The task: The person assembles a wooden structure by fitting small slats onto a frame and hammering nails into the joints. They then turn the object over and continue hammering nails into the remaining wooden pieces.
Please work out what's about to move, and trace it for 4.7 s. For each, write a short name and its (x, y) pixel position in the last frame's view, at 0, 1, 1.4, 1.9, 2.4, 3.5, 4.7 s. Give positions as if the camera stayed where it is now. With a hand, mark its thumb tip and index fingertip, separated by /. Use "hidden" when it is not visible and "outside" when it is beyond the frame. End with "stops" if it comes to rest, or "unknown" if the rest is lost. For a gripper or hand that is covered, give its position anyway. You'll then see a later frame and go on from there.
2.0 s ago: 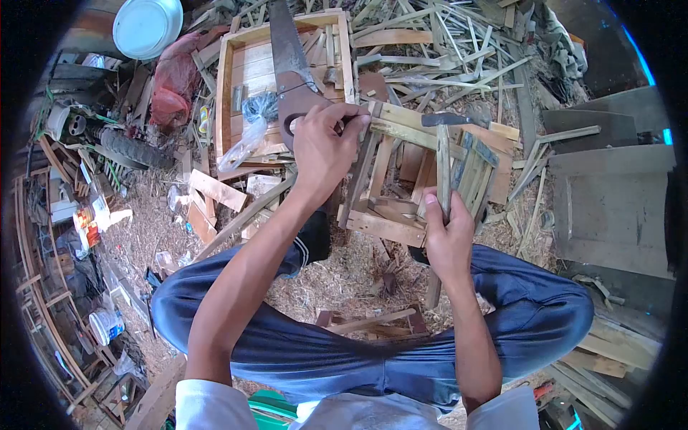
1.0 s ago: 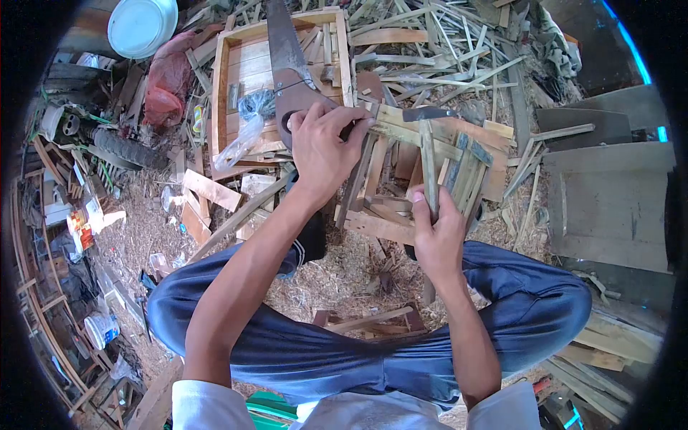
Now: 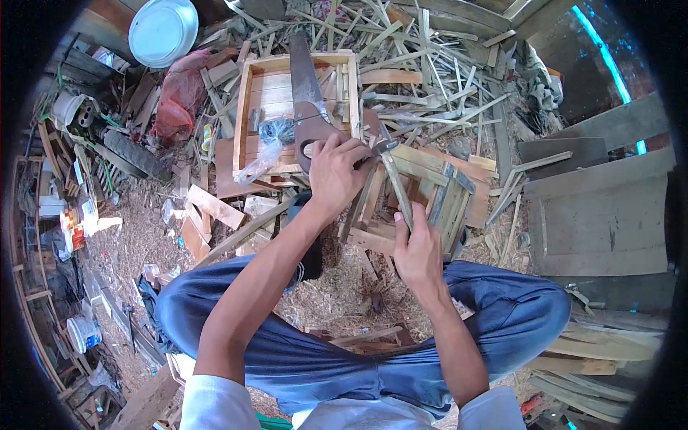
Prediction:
hammer with wooden handle: (400, 193) (402, 192) (406, 193) (411, 188) (447, 203) (458, 213) (431, 217)
small slatted wooden frame: (409, 204) (408, 202) (407, 203) (408, 203) (419, 205) (441, 222) (440, 222)
left hand: (371, 159)/(369, 152) (372, 157)/(370, 152) (372, 159)/(372, 151) (372, 156)/(369, 151) (384, 160)/(383, 153) (408, 167)/(405, 161) (403, 171)/(402, 166)
right hand: (401, 214)/(408, 206) (402, 217)/(410, 213) (403, 216)/(410, 214) (409, 211)/(417, 211) (425, 218)/(450, 215) (449, 226)/(457, 224) (429, 238)/(435, 240)

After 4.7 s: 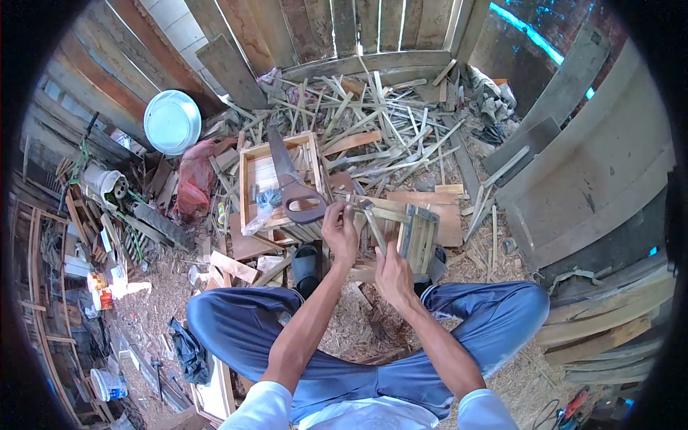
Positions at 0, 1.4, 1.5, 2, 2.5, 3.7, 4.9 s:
hammer with wooden handle: (377, 234) (383, 233) (383, 233) (385, 232) (385, 231) (384, 233) (417, 223)
right hand: (379, 249)/(387, 252) (386, 248)/(394, 249) (385, 248)/(394, 250) (388, 248)/(396, 249) (387, 249)/(396, 250) (387, 248)/(395, 250) (405, 230)/(417, 236)

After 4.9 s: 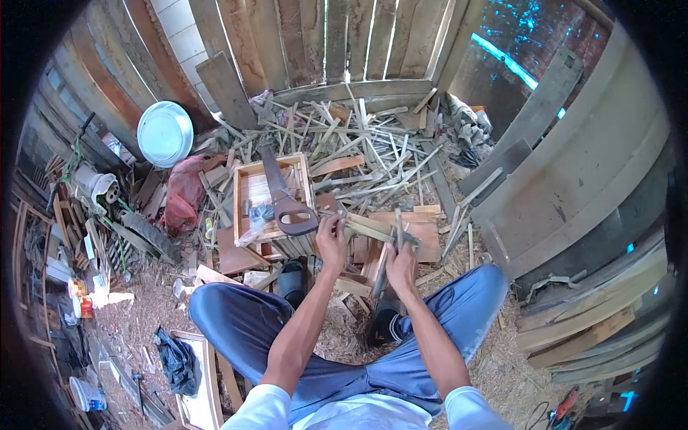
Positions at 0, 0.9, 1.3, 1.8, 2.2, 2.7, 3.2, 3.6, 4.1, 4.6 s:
hammer with wooden handle: (399, 236) (441, 245) (441, 242) (406, 253) (397, 256) (401, 253) stops
small slatted wooden frame: (373, 253) (406, 260) (413, 261) (410, 261) (405, 260) (409, 260) (408, 260) (411, 259) stops
left hand: (341, 220)/(340, 217) (386, 226)/(385, 221) (396, 231)/(394, 227) (382, 227)/(382, 221) (378, 228)/(378, 225) (378, 224)/(377, 220) (378, 225)/(377, 221) (382, 223)/(382, 221) stops
right hand: (388, 243)/(399, 248) (422, 258)/(438, 251) (427, 247)/(438, 250) (401, 263)/(405, 266) (393, 266)/(398, 267) (396, 261)/(401, 266) (393, 261)/(398, 265) (396, 261)/(403, 263) stops

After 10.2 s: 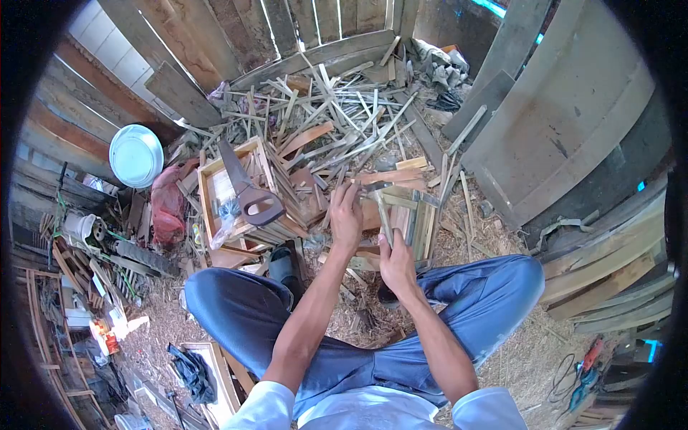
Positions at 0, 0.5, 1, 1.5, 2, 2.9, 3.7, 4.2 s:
hammer with wooden handle: (384, 218) (381, 218) (392, 215) (393, 214) (384, 215) (386, 213) (384, 213) (402, 213)
right hand: (382, 233)/(389, 234) (381, 233)/(395, 215) (387, 229)/(394, 225) (389, 230)/(396, 226) (385, 232)/(392, 229) (385, 229)/(392, 230) (385, 229)/(393, 229) (393, 223)/(399, 221)

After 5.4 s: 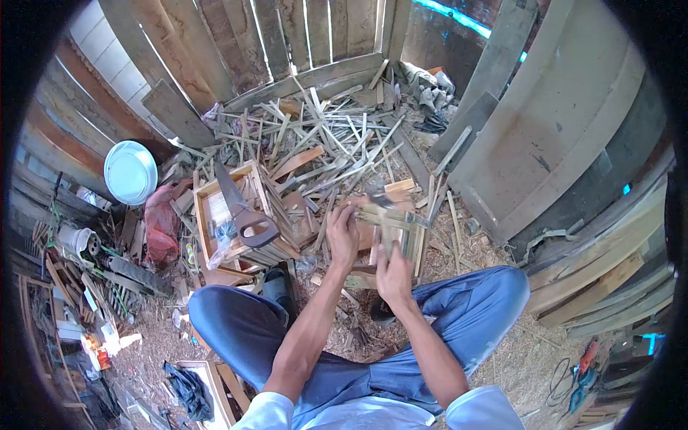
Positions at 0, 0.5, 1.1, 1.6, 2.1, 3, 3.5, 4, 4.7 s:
left hand: (353, 216)/(353, 206) (352, 216)/(351, 206) (350, 214)/(351, 206) (351, 215)/(350, 208) (348, 210)/(344, 211) (351, 212)/(353, 224) (351, 213)/(351, 226) (351, 212)/(350, 223) (355, 214)/(345, 219)
right hand: (381, 246)/(388, 242) (378, 250)/(386, 239) (378, 251)/(385, 248) (383, 252)/(388, 256) (379, 255)/(383, 259) (373, 253)/(381, 244) (376, 251)/(386, 240) (379, 249)/(383, 250) (375, 256)/(382, 251)

